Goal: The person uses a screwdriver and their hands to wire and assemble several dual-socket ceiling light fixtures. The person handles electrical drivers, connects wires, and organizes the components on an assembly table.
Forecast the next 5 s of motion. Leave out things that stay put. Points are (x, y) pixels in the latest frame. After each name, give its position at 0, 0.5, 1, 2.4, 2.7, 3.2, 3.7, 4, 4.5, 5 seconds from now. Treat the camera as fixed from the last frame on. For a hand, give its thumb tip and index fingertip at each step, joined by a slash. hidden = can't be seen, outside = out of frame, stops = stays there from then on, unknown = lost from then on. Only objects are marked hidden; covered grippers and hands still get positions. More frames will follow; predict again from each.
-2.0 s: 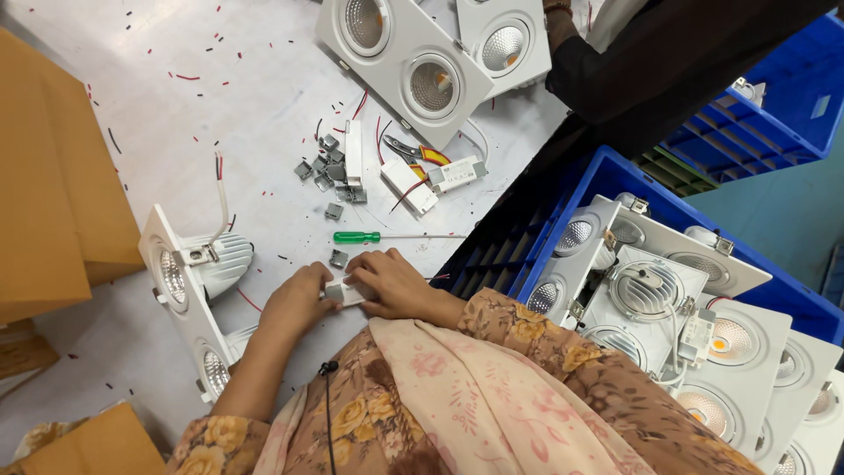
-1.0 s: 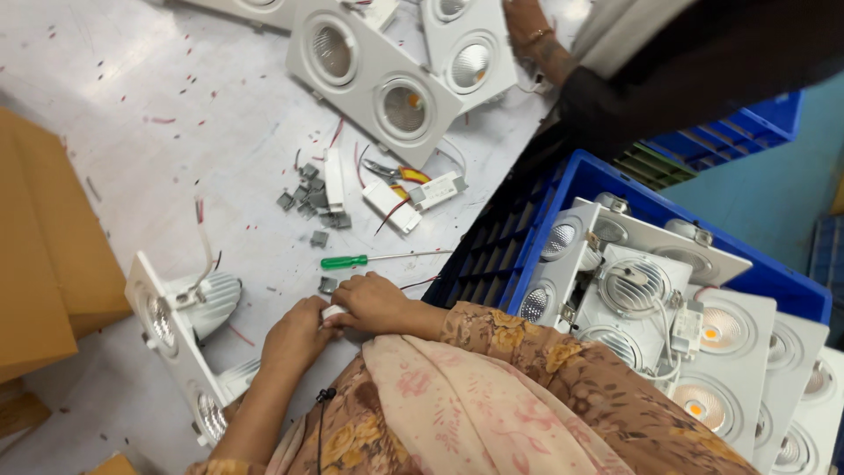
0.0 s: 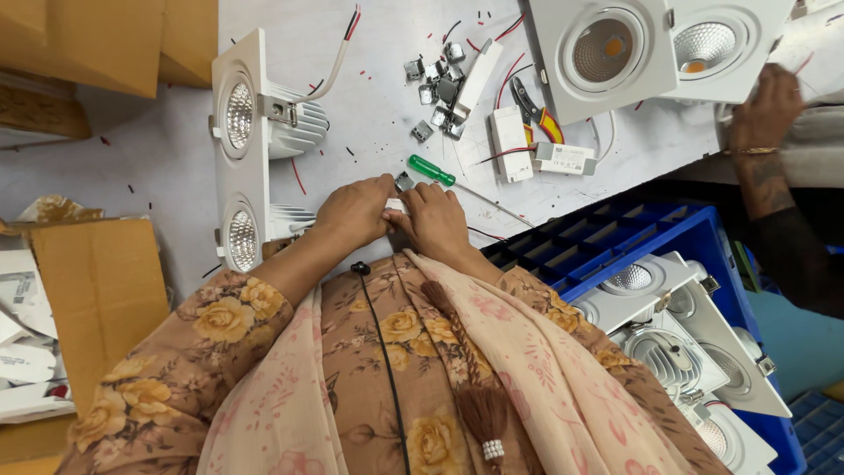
white LED driver with grey end caps: (397, 206) (399, 205) (400, 206) (405, 209) (410, 211) (415, 214) (410, 212) (410, 222) (421, 230) (421, 230)
white fixture cable with red and black wire ends: (336, 63) (336, 63) (336, 63) (336, 63) (336, 63) (336, 63) (336, 63) (336, 63) (369, 90) (375, 124)
left hand: (389, 225)/(384, 195) (385, 220)/(385, 194) (389, 223)/(387, 196) (394, 227)/(388, 203) (399, 228)/(389, 207) (400, 229)/(391, 211) (400, 220)/(388, 195) (388, 88)/(365, 56) (401, 87)/(397, 78) (400, 134)/(396, 122)
right hand: (386, 216)/(403, 199) (388, 217)/(406, 200) (388, 216)/(408, 200) (392, 219)/(401, 205) (394, 219)/(400, 216) (395, 222)/(402, 212) (398, 219)/(401, 205) (396, 226)/(396, 207) (420, 171)/(418, 159) (415, 135)/(413, 107)

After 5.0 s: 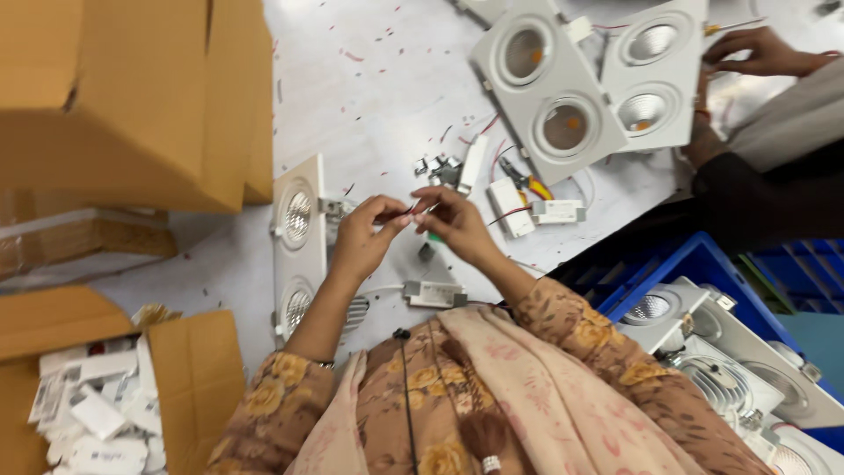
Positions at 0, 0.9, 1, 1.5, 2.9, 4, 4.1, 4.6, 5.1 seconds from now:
white fixture cable with red and black wire ends: (388, 216) (386, 226) (386, 227) (393, 231) (401, 231) (398, 230) (400, 231) (389, 229) (396, 233)
left hand: (406, 220)/(402, 212) (404, 228)/(398, 222) (404, 230)/(399, 224) (409, 234)/(408, 226) (412, 231)/(409, 227) (410, 235)/(403, 233) stops
right hand: (419, 218)/(414, 198) (412, 227)/(414, 229) (412, 229)/(415, 232) (417, 237)/(417, 247) (427, 230)/(428, 241) (421, 230)/(424, 235) (422, 232)/(422, 240) (425, 241)/(432, 231) (420, 233)/(419, 240)

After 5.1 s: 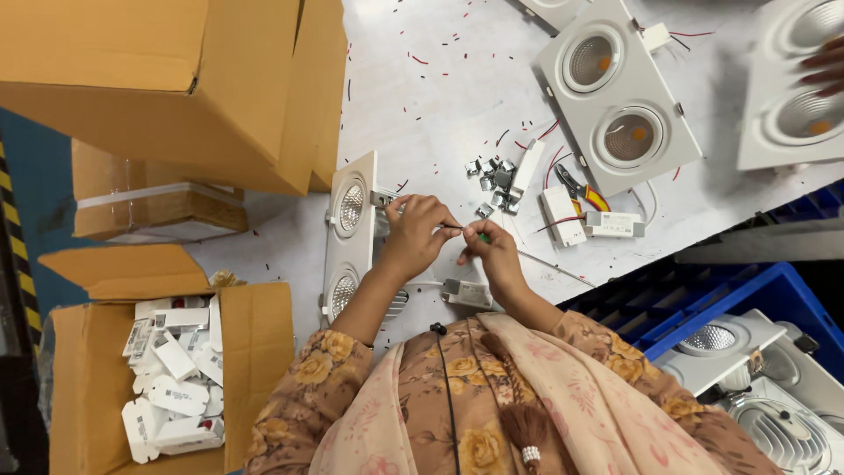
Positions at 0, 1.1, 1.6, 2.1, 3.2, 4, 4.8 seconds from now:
right hand: (467, 229)/(465, 236) (467, 242)/(464, 244) (469, 236)/(467, 232) (467, 234)/(458, 245) (454, 242)/(454, 246) (474, 226)/(476, 223) (474, 218)/(470, 211)

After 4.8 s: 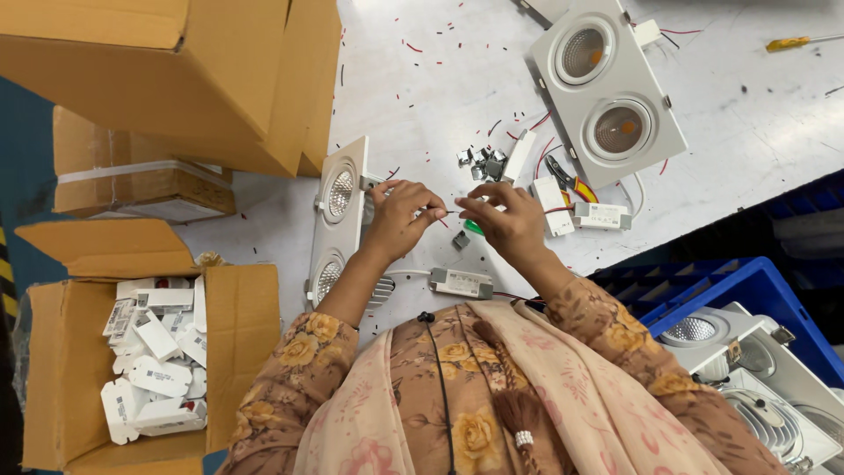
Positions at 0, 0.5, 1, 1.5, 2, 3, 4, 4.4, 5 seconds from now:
white fixture cable with red and black wire ends: (427, 211) (447, 214) (435, 213) (439, 219) (428, 213) (437, 213) (449, 224) (435, 214) (438, 220)
white rectangular LED driver with red and black leads: (554, 206) (554, 206) (554, 206) (554, 206) (554, 206) (554, 206) (554, 206) (554, 206) (536, 193)
left hand: (444, 212)/(439, 214) (441, 208)/(441, 211) (442, 212)/(437, 215) (440, 218)/(435, 216) (446, 215)/(441, 217) (448, 220)/(442, 218) (452, 226)/(450, 223) (449, 222)/(440, 217) (454, 226)/(446, 222)
right hand: (465, 210)/(462, 202) (459, 224)/(459, 228) (462, 219)/(461, 209) (455, 234)/(451, 244) (468, 226)/(468, 209) (470, 232)/(476, 216) (456, 239)/(451, 248) (544, 256)/(540, 259) (517, 219)/(541, 196)

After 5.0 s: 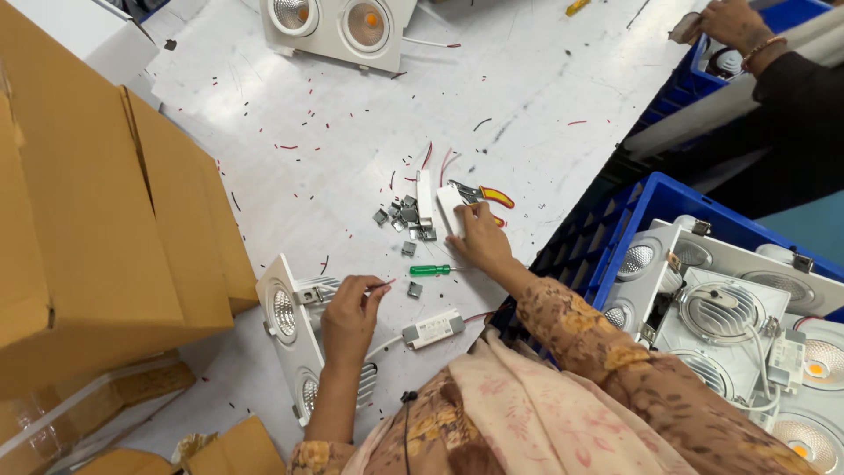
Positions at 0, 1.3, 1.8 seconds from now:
white fixture cable with red and black wire ends: (372, 289) (346, 269) (347, 274)
white rectangular LED driver with red and black leads: (454, 211) (449, 128) (433, 143)
slim white LED driver with red leads: (425, 197) (428, 132) (413, 129)
left hand: (389, 288)/(380, 286) (396, 276)/(389, 272) (377, 271)/(367, 269)
right hand: (450, 239)/(460, 209) (465, 125)/(421, 110) (447, 152)/(427, 110)

